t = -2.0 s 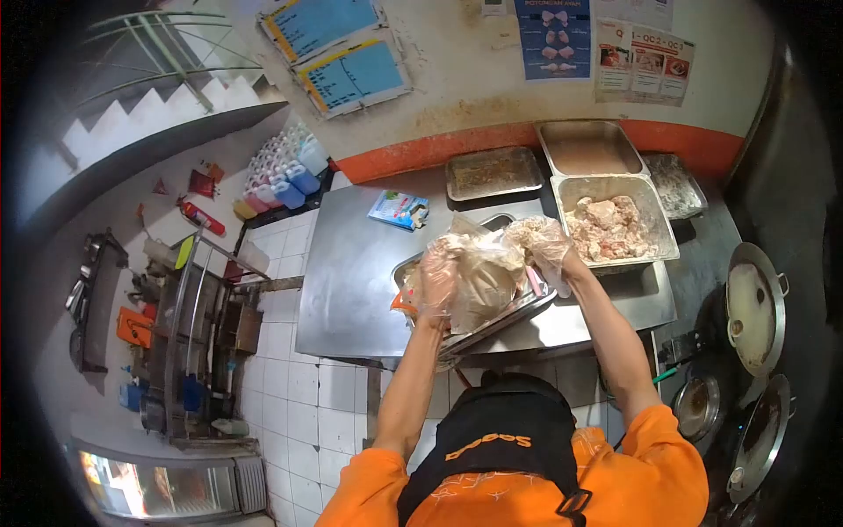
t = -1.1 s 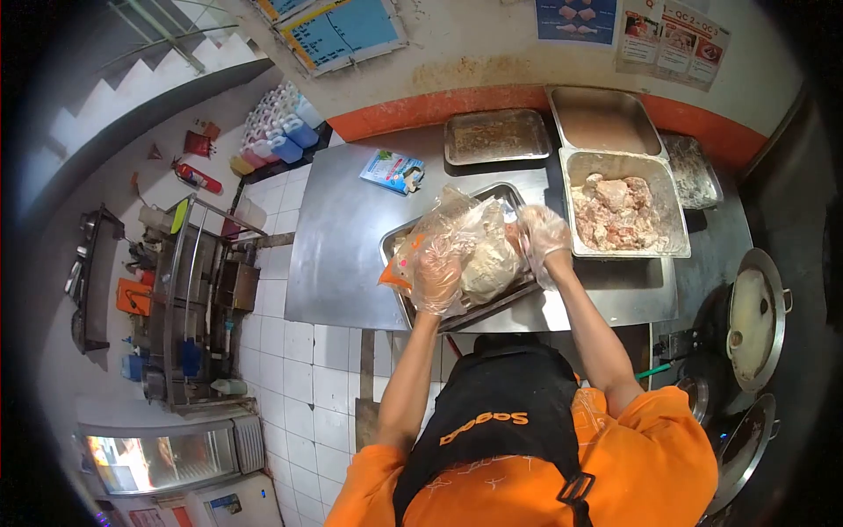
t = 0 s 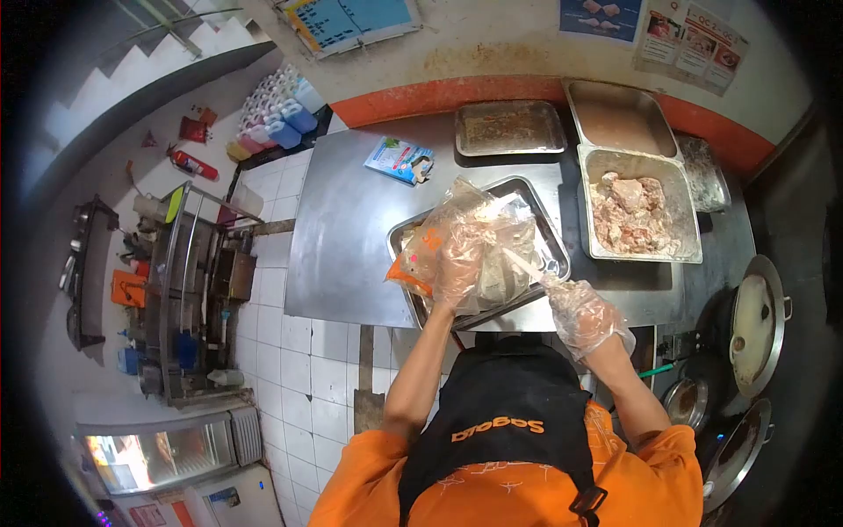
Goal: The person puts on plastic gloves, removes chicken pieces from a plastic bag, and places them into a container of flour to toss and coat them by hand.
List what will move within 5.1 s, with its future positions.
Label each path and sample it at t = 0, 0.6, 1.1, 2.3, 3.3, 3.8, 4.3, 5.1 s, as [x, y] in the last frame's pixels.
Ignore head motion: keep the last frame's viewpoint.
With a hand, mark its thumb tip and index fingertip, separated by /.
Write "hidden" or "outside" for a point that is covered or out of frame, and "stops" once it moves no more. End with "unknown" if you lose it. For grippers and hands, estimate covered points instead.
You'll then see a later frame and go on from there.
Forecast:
clear plastic bag of flour: [501, 263] [494, 261] [486, 269] [491, 262] [499, 258] [544, 223] [631, 207] [629, 203]
left hand: [483, 244]/[481, 233] [470, 253]/[471, 240] [491, 238]/[481, 213] [456, 242]/[441, 226] [447, 254]/[445, 243] [514, 175]/[519, 153] [658, 164]/[650, 157] [638, 150]/[638, 156]
right hand: [565, 309]/[555, 287] [548, 259]/[539, 244] [537, 244]/[539, 227] [488, 235]/[478, 224] [524, 281]/[522, 216] [534, 269]/[524, 225] [651, 236]/[617, 214] [630, 223]/[611, 210]

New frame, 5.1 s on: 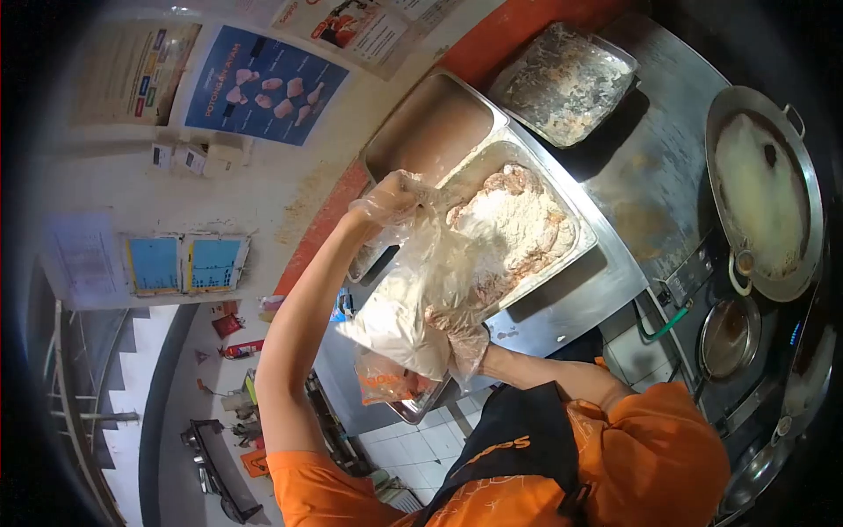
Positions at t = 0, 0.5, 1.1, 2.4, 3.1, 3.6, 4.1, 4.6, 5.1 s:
clear plastic bag of flour: [414, 303] [410, 320] [376, 374] [389, 371] stops
pile of floured chicken pieces: [515, 228] [515, 228] [515, 228] [515, 228] [507, 229] [526, 230] [522, 232] [500, 238] [510, 232]
left hand: [419, 202]/[427, 204] [361, 247]/[361, 246] [320, 387]/[314, 375] [401, 244]/[382, 214] [411, 272]/[426, 257] [474, 223]/[488, 228] [454, 242]/[466, 241] [446, 262]/[451, 255] [452, 244]/[463, 245]
right hand: [427, 321]/[412, 315] [419, 361]/[416, 316] [428, 375]/[409, 345] [432, 300]/[416, 265] [492, 266]/[448, 242] [523, 237]/[527, 218] [535, 237]/[544, 218] [493, 227]/[493, 198] [510, 234]/[505, 219]

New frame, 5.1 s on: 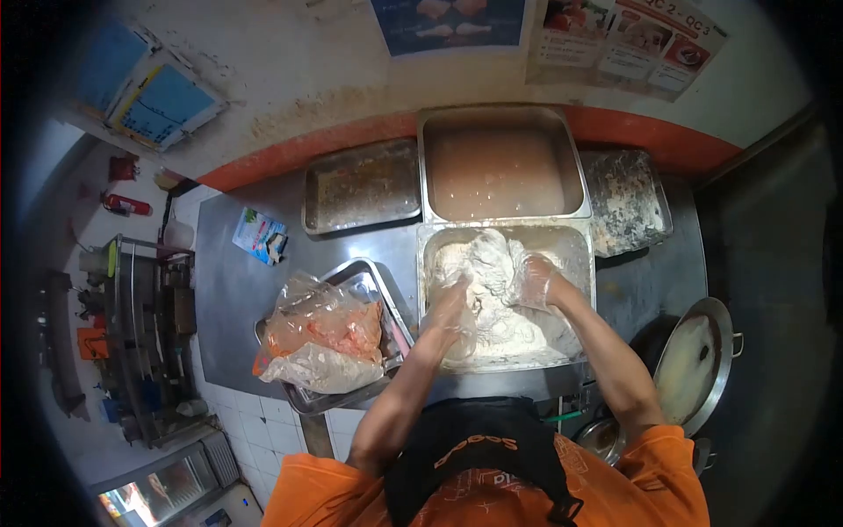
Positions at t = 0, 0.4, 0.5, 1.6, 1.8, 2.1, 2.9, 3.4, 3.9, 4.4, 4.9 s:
flour-dusted steel breading tub: [507, 294] [507, 294] [507, 294] [507, 294] [507, 294] [507, 294] [507, 294] [507, 294] [507, 294] [489, 316] [491, 315]
pile of floured chicken pieces: [495, 283] [498, 289] [499, 287] [499, 290] [498, 288] [497, 288] [500, 292] [496, 289] [500, 287] [482, 321] [486, 309]
left hand: [469, 279]/[465, 279] [483, 298]/[495, 300] [489, 295]/[501, 296] [465, 276]/[477, 275] [478, 276]/[478, 275] [459, 288]/[472, 286] [469, 285]/[476, 282] [464, 282]/[481, 285] [465, 277]/[485, 282] [449, 303]/[463, 312] [439, 327]/[452, 318]
right hand: [513, 297]/[514, 279] [528, 334]/[545, 314] [523, 340]/[535, 320] [530, 291]/[535, 281] [508, 288]/[514, 287] [528, 280]/[545, 250] [529, 311]/[531, 295] [532, 279]/[539, 249] [519, 291]/[524, 272] [516, 330]/[512, 328] [503, 335]/[514, 306]

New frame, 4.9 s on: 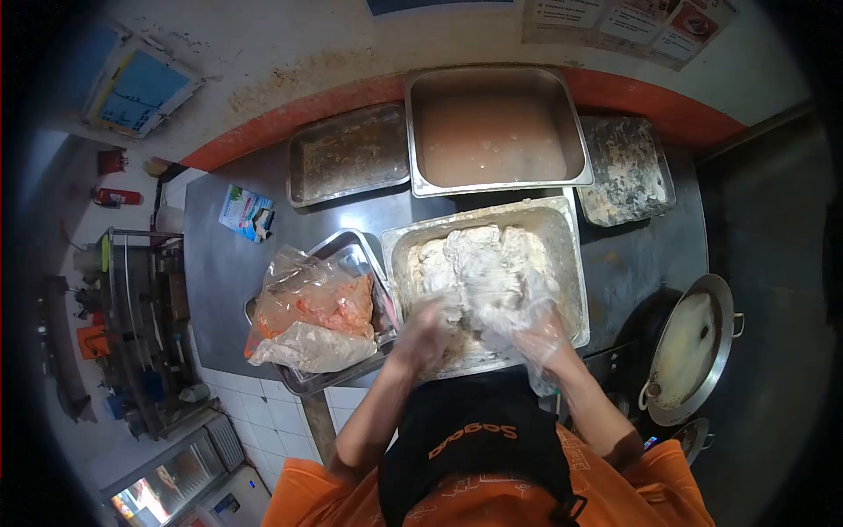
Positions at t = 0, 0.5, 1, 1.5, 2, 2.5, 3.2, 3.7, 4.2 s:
left hand: [431, 300]/[445, 290] [451, 271]/[454, 271] [450, 228]/[449, 230] [437, 320]/[444, 292] [444, 278]/[456, 274] [438, 259]/[455, 259] [478, 296]/[473, 290] [478, 278]/[478, 280] [463, 274]/[448, 261]
right hand: [500, 309]/[511, 277] [493, 287]/[489, 284] [512, 254]/[515, 243] [489, 316]/[500, 257] [461, 287]/[466, 260] [467, 278]/[470, 262] [499, 310]/[509, 278] [503, 297]/[510, 271] [499, 272]/[498, 248]

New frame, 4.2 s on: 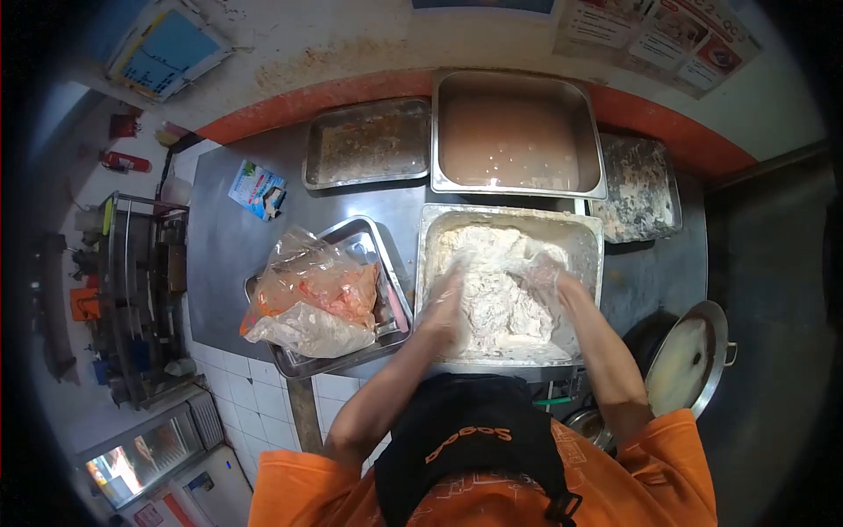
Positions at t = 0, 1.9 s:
left hand: [473, 272]/[459, 258] [477, 297]/[462, 270]
right hand: [507, 275]/[506, 252] [540, 262]/[543, 251]

